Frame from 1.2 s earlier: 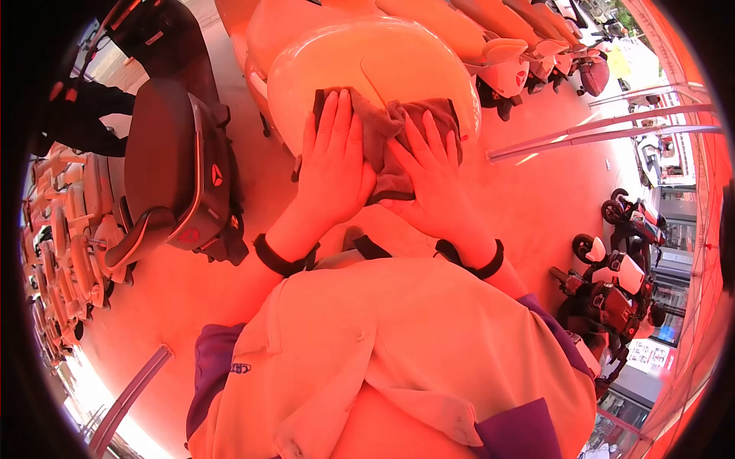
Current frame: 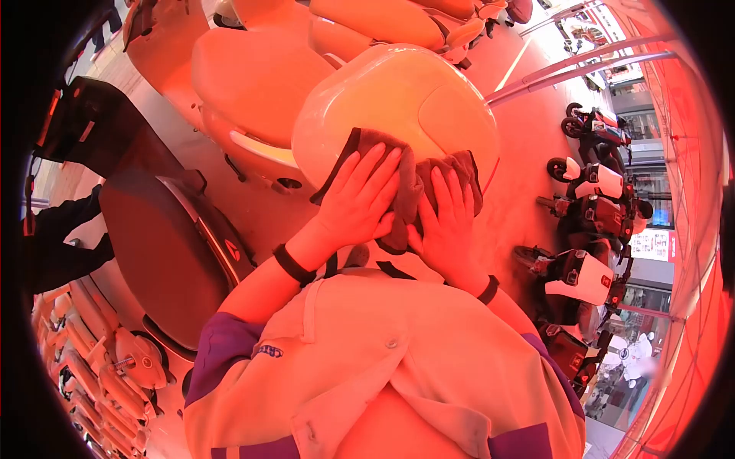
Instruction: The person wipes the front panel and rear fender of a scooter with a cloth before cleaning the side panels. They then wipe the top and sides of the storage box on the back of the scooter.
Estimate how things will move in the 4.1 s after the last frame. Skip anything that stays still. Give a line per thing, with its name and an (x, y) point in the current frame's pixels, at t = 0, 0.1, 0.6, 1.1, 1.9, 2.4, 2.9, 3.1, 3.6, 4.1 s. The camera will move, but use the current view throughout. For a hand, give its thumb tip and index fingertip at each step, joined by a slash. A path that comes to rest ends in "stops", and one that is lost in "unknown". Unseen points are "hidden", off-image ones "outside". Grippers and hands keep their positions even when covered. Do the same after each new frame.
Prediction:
dark cleaning cloth: (402, 186) (393, 169) (363, 148) (422, 207) (428, 153) (442, 212) (478, 189) (486, 183) (492, 161) (488, 119)
left hand: (390, 206)/(394, 168) (379, 187)/(383, 146) (326, 136)/(321, 110) (411, 225)/(432, 197) (429, 126)/(439, 94) (430, 230)/(450, 202) (488, 205)/(497, 183) (495, 193)/(500, 173) (495, 179)/(495, 154) (503, 126)/(490, 107)
right hand: (410, 223)/(417, 185) (400, 209)/(407, 169) (353, 173)/(349, 135) (433, 231)/(438, 219) (454, 156)/(465, 133) (451, 228)/(471, 205) (500, 182)/(503, 158) (499, 170)/(499, 148) (497, 151)/(495, 136) (477, 96)/(466, 81)

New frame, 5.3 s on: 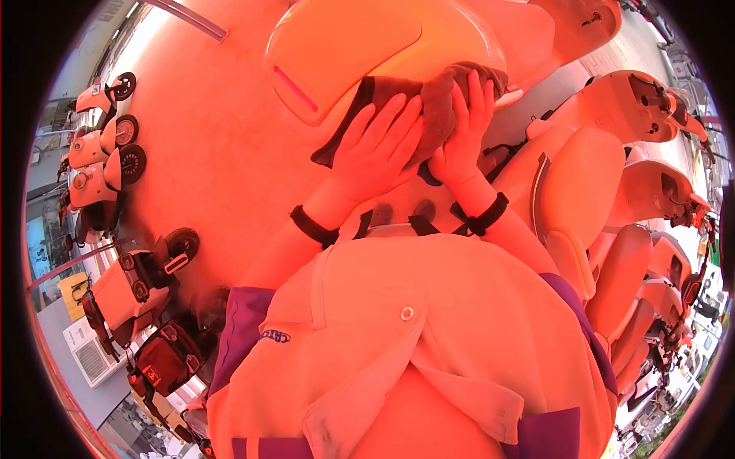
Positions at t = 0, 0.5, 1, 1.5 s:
dark cleaning cloth: (413, 115) (374, 113) (464, 78) (448, 118)
left hand: (413, 151)/(417, 115) (366, 176)/(355, 134) (486, 110)/(488, 65) (452, 144)/(481, 117)
right hand: (424, 120)/(444, 83) (378, 139)/(364, 107) (489, 69)/(500, 42) (476, 118)/(494, 100)

